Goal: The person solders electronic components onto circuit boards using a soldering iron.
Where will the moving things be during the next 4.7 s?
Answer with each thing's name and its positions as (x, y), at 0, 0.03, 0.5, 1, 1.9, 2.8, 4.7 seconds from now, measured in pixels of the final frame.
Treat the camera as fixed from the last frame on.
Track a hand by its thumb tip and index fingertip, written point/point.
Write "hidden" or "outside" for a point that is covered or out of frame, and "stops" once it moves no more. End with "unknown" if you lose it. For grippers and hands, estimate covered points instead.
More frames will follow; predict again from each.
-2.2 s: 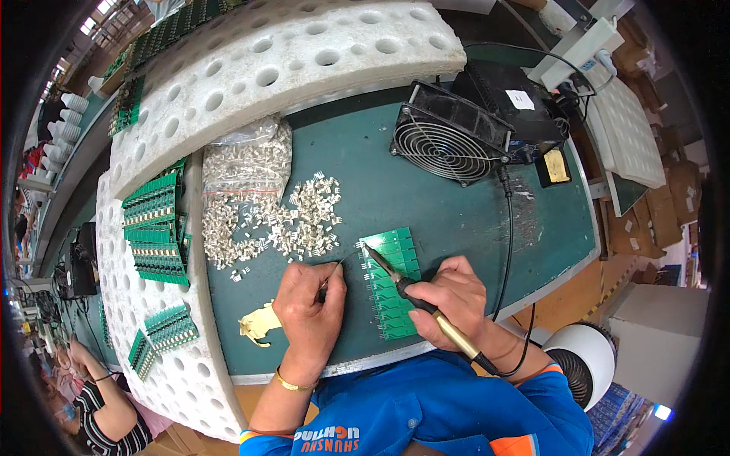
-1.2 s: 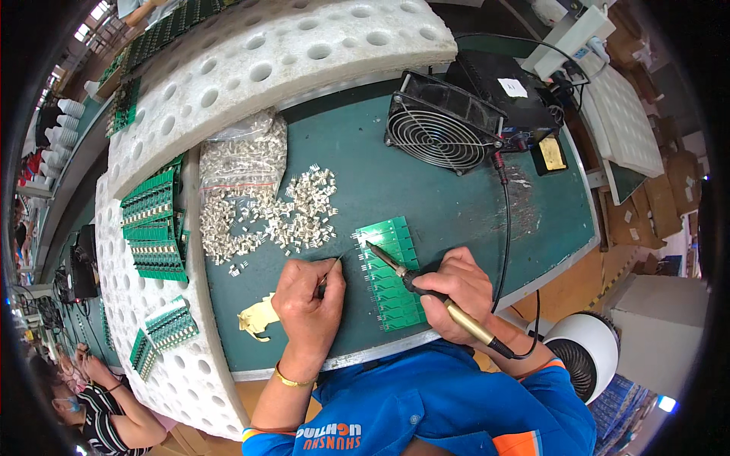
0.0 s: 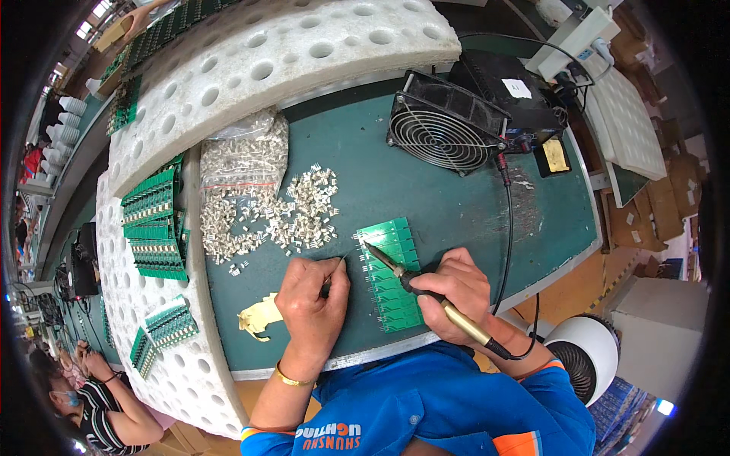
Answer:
right hand: (420, 294)/(417, 282) (420, 294)/(417, 282) (418, 299)/(418, 285) (412, 310)/(417, 291) (417, 309)/(422, 292) (423, 308)/(426, 293) (421, 310)/(424, 297)

